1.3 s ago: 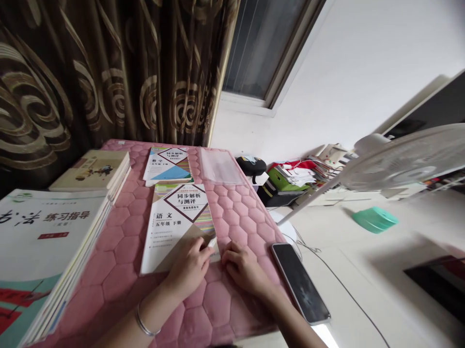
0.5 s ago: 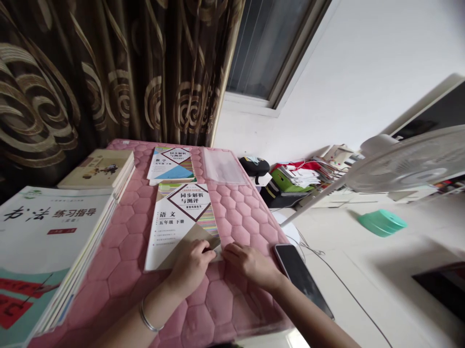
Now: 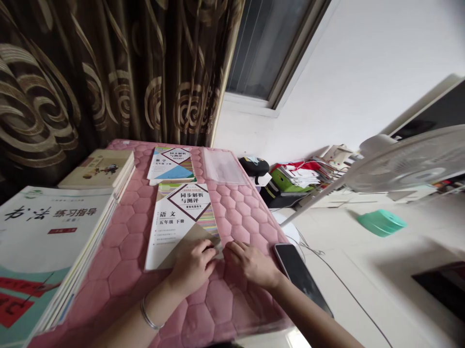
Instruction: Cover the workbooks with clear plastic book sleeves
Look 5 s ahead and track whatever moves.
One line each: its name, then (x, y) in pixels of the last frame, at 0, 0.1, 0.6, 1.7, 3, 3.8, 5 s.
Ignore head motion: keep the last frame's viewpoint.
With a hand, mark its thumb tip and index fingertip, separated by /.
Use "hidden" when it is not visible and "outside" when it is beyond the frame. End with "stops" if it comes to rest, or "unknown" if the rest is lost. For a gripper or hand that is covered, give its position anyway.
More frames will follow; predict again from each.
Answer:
left hand: (211, 255)/(216, 254) (208, 252)/(216, 250) (206, 244)/(213, 237) (204, 243)/(210, 238) (207, 248)/(220, 242) (208, 246)/(216, 242) (204, 246)/(211, 242)
right hand: (229, 255)/(225, 257) (228, 252)/(222, 252) (222, 238)/(215, 234) (218, 231)/(218, 229) (227, 255)/(227, 261) (221, 240)/(218, 241) (212, 242)/(209, 232)

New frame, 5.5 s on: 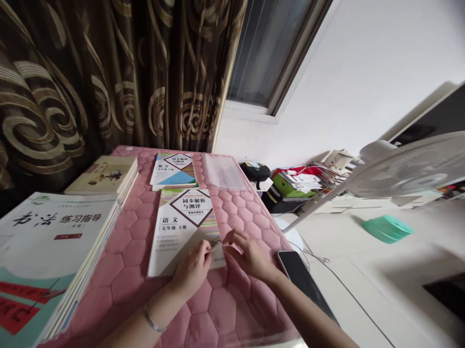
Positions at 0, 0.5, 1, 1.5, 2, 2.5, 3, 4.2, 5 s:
white and tan Chinese workbook in clear sleeve: (186, 230) (185, 230) (186, 231) (185, 231) (186, 229) (185, 230) (183, 228) (198, 205) (202, 184)
left hand: (207, 253)/(210, 255) (209, 253)/(210, 256) (214, 262)/(218, 266) (211, 268)/(218, 270) (149, 266)/(167, 253) (177, 232)/(181, 218) (155, 223)/(159, 217) (162, 190)/(163, 185) (156, 193)/(158, 197)
right hand: (224, 247)/(221, 251) (230, 259)/(231, 270) (232, 274)/(224, 275) (227, 274)/(215, 261) (221, 261)/(216, 268) (189, 232)/(187, 218) (210, 224)/(211, 217) unknown

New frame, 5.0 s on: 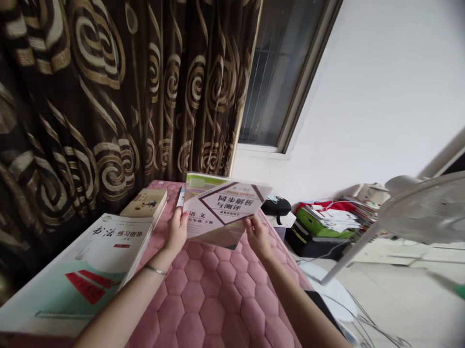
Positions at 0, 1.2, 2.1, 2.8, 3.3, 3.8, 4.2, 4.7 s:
white and tan Chinese workbook in clear sleeve: (219, 212) (95, 273) (98, 276) (95, 277) (102, 261) stops
left hand: (186, 217)/(186, 220) (68, 243)/(71, 249) (65, 253)/(73, 255) (68, 250)/(74, 250) (157, 247)/(170, 233) (191, 252)/(192, 244) stops
right hand: (245, 222)/(245, 227) (136, 244)/(138, 257) (136, 249)/(134, 261) (134, 249)/(131, 265) (184, 261)/(180, 266) (227, 247)/(220, 250) (226, 217)/(227, 208) (237, 207)/(235, 204)

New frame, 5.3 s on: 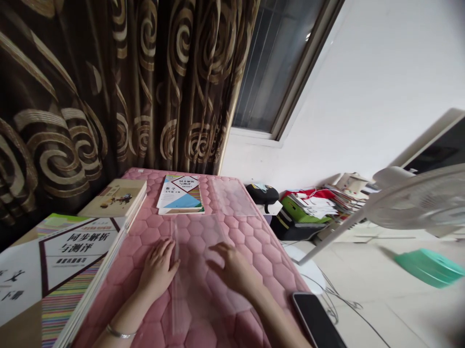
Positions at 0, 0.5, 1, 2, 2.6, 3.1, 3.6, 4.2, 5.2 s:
clear plastic book sleeve: (207, 271) (208, 270) (197, 272) (196, 276) (197, 273) (196, 269) (195, 264) (195, 263) (196, 273)
white and blue math workbook: (181, 191) (181, 191) (181, 191) (181, 191) (181, 191) (181, 191) (180, 193) (180, 193) (199, 274)
left hand: (175, 258)/(175, 243) (176, 254)/(176, 244) (170, 252)/(169, 248) (130, 262)/(134, 246) (182, 272)/(191, 254) (181, 282)/(187, 258) (181, 284)/(187, 257) (180, 285)/(187, 258) (169, 281)/(182, 266)
right hand: (210, 264)/(210, 253) (223, 244)/(221, 242) (216, 248)/(213, 243) (256, 252)/(248, 245) (235, 257)/(230, 244) (221, 240)/(221, 242) (190, 207)/(187, 204) (186, 209)/(183, 205) (231, 272)/(224, 264)

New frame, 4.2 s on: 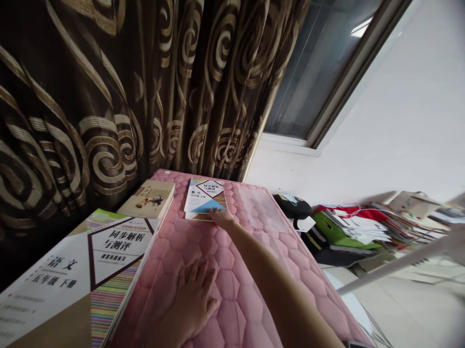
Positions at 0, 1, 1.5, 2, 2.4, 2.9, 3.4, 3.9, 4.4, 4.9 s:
clear plastic book sleeve: (224, 276) (226, 289) (227, 292) (225, 283) (225, 283) (224, 278) (226, 278) (227, 280) (226, 283) (226, 284)
white and blue math workbook: (206, 197) (235, 293) (234, 292) (268, 290) stops
left hand: (212, 299)/(217, 269) (199, 292)/(210, 277) (201, 296)/(213, 278) (203, 296)/(208, 268) (210, 288)/(214, 269) (228, 322)/(227, 271) (232, 331)/(227, 273) (236, 341)/(229, 276) stops
right hand: (214, 215)/(210, 211) (269, 296)/(260, 285) (251, 258)/(252, 267) (283, 263)/(280, 269) (283, 264)/(281, 273) (286, 265)/(278, 264) (289, 268)/(284, 268) (290, 269)/(285, 269) (290, 270)/(285, 269) (288, 268)/(282, 266)

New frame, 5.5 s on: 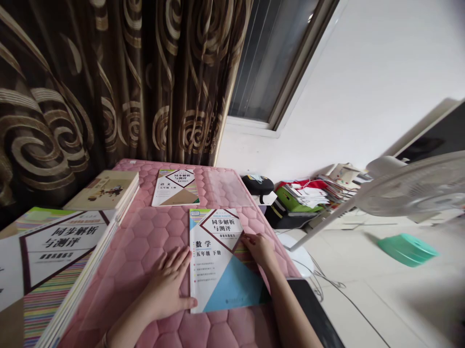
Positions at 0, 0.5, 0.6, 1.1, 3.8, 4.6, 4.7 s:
clear plastic book sleeve: (190, 259) (190, 260) (190, 260) (189, 260) (190, 289) (189, 285) (188, 283)
white and blue math workbook: (225, 257) (226, 258) (226, 258) (226, 257) (190, 289) (189, 285) (188, 283)
right hand: (245, 238)/(242, 237) (244, 238)/(246, 244) (244, 238)/(247, 249) (243, 239)/(249, 250) unknown

